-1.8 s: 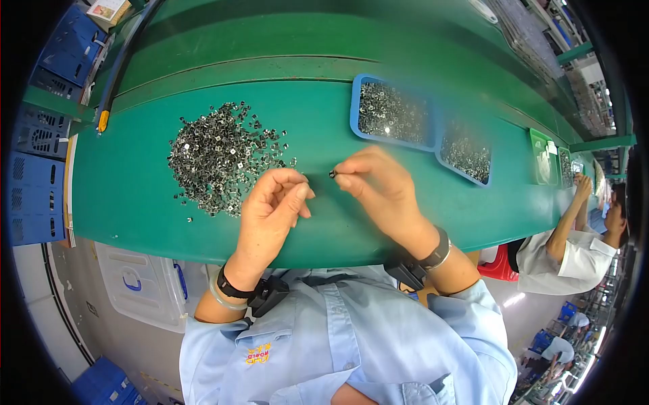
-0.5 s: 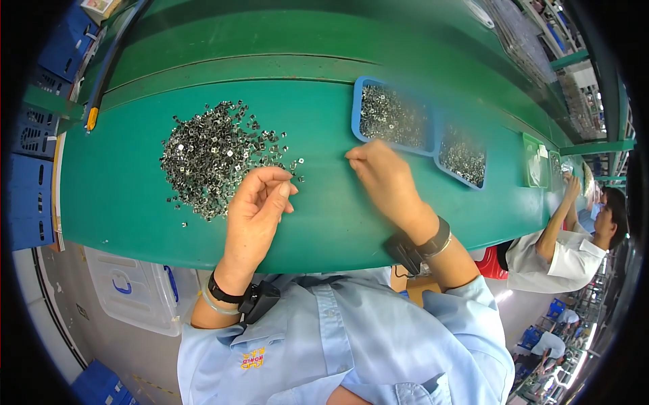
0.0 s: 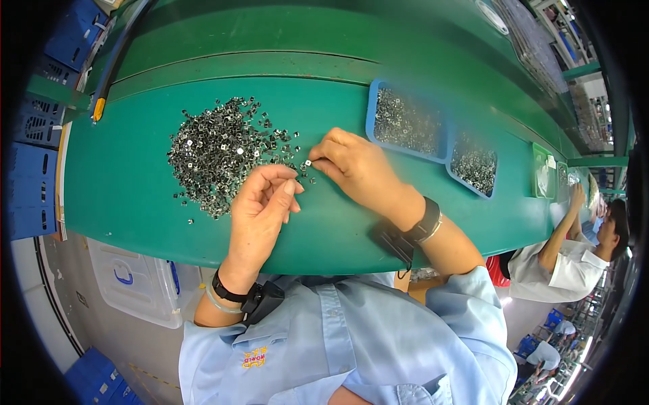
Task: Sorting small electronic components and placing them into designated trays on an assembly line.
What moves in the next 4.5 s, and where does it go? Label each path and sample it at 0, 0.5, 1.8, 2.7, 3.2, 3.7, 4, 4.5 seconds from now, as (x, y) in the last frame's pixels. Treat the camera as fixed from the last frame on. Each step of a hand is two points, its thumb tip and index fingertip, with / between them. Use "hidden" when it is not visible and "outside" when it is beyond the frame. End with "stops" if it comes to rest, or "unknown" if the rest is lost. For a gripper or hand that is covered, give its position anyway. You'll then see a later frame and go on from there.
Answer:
small black metal component: (307, 163) hidden (321, 192) hidden hidden hidden hidden hidden
bunch of small black and silver components: (260, 152) (260, 152) (260, 152) (260, 152) (260, 152) (263, 161) (318, 158) (289, 171)
left hand: (290, 183)/(294, 175) (284, 178)/(288, 170) (314, 197)/(312, 186) (286, 177)/(283, 170) (329, 227)/(339, 212) (298, 220)/(299, 186) (295, 220)/(297, 180) (309, 256)/(321, 215)
right hand: (320, 164)/(317, 155) (337, 174)/(334, 163) (326, 200)/(316, 167) (401, 166)/(403, 156) (356, 185)/(348, 174) (300, 161)/(268, 156) (362, 183)/(340, 168) (337, 164)/(313, 146)

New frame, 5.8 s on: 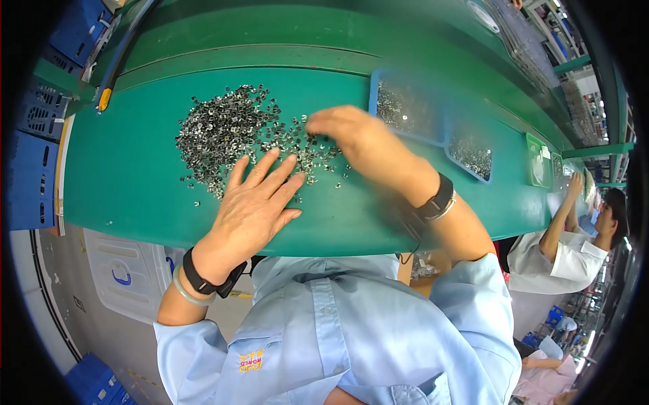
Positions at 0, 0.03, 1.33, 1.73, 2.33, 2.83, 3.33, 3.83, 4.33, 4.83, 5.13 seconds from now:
small black metal component: hidden hidden hidden (350, 183) (352, 185) (363, 184) (355, 188) (356, 192) (357, 187) (360, 194) (362, 194)
left hand: (292, 214)/(299, 179) (292, 213)/(299, 179) (342, 176)/(351, 173) (340, 177)/(348, 178) (341, 180)/(349, 180) (343, 179)/(355, 186) (345, 180)/(352, 184) (348, 185)/(352, 188) (348, 181)/(351, 184) (346, 185)/(355, 190) (351, 186)/(359, 191)
right hand: (348, 129)/(327, 114) (350, 129)/(330, 114) (351, 190)/(344, 151) (353, 193)/(356, 175) (358, 194)/(361, 183) (364, 190)/(366, 181) (357, 194)/(361, 182) (356, 201)/(364, 190) (363, 192)/(367, 185) (364, 200)/(369, 191) (365, 200)/(370, 191)

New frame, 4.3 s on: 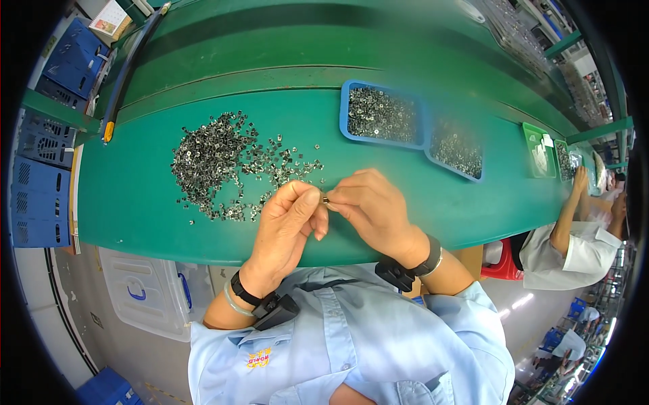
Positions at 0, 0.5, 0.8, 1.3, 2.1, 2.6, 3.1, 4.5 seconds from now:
left hand: (314, 195)/(319, 197) (310, 199)/(321, 203) (315, 200)/(325, 204) (314, 194)/(326, 200) (304, 196)/(315, 198) (301, 202)/(310, 202) (299, 183)/(315, 181) (321, 193)/(332, 202)
right hand: (334, 203)/(334, 197) (333, 211)/(334, 203) (334, 211)/(335, 203) (335, 206)/(338, 199) (386, 132)/(389, 129) (323, 156)/(323, 151) (315, 206)/(321, 199) (339, 209)/(340, 199)

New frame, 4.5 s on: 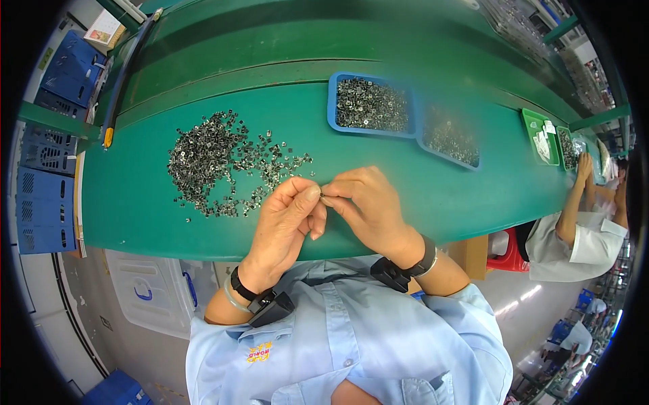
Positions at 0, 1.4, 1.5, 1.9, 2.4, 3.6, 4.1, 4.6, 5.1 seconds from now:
small black metal component: hidden hidden hidden hidden hidden (309, 158) (312, 187) (325, 192) (326, 201)
left hand: (308, 187)/(320, 195) (310, 187)/(318, 192) (308, 188)/(318, 194) (306, 191)/(316, 198) (306, 188)/(318, 197) (305, 207)/(313, 211) (300, 186)/(312, 190) (314, 188)/(325, 194) (315, 193)/(323, 200)
right hand: (328, 202)/(328, 192) (330, 198)/(330, 192) (329, 201)/(332, 193) (326, 205)/(328, 196) (328, 202)/(328, 195) (316, 158)/(312, 151) (318, 191)/(314, 180) (331, 199)/(333, 189) (331, 205)/(330, 196)

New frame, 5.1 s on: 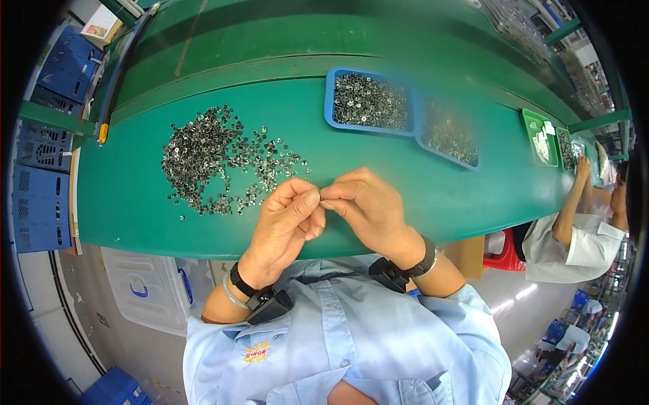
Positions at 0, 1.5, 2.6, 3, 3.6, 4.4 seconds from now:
small black metal component: hidden hidden hidden (302, 158) (315, 186) (325, 196)
left hand: (311, 191)/(318, 198) (304, 185)/(312, 197) (305, 187)/(316, 188) (270, 187)/(282, 181) (305, 184)/(315, 183) (314, 193)/(321, 198)
right hand: (326, 203)/(326, 194) (326, 202)/(326, 194) (344, 174)/(342, 165) (323, 160)/(318, 153) (321, 194)/(319, 181) (332, 204)/(334, 194)

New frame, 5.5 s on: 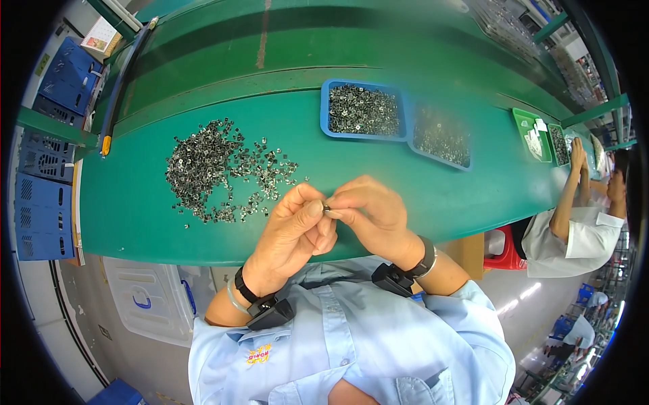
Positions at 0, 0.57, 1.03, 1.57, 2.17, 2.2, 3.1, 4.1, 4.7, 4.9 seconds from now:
small black metal component: hidden hidden hidden hidden hidden hidden (335, 194) (360, 209) (352, 209) (347, 209)
left hand: (311, 200)/(319, 209) (313, 188)/(322, 203) (325, 196)/(327, 206) (318, 194)/(325, 200) (272, 204)/(280, 206) (271, 203)/(279, 206) (322, 197)/(335, 200) (349, 204)/(356, 207) (340, 205)/(346, 207) (337, 206)/(341, 207)
right hand: (330, 213)/(333, 205) (332, 206)/(335, 199) (335, 207)/(335, 200) (320, 204)/(322, 200) (360, 104)/(359, 96) (356, 106)/(355, 98) (335, 202)/(334, 191) (365, 212)/(367, 202) (354, 214)/(358, 205) (351, 213)/(354, 204)

